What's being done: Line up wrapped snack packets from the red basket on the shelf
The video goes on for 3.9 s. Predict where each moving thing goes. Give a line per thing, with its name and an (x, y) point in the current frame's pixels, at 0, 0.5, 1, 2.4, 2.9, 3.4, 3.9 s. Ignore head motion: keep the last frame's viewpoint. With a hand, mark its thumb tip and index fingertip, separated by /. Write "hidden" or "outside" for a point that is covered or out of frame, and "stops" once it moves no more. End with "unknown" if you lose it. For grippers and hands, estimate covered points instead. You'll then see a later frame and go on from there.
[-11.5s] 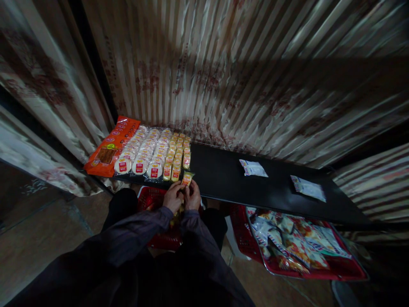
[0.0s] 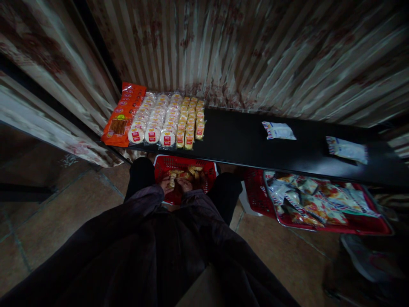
small yellow wrapped snack packet: hidden (177, 178) hidden (201, 154) (202, 146) (201, 141) (201, 139)

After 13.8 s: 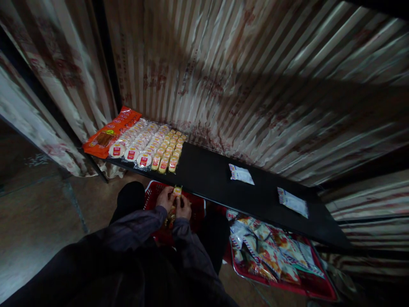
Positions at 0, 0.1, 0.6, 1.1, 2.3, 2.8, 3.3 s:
small yellow wrapped snack packet: (177, 192) (179, 189) (183, 179) (185, 174) (191, 149) (190, 145) (190, 142)
left hand: (172, 196)/(175, 190) (172, 194)/(176, 189) (177, 185)/(181, 179) (181, 180)/(184, 173) (193, 153)/(196, 152) unknown
right hand: (179, 197)/(178, 195) (180, 195)/(180, 193) (183, 185)/(186, 181) (185, 177)/(190, 174) unknown

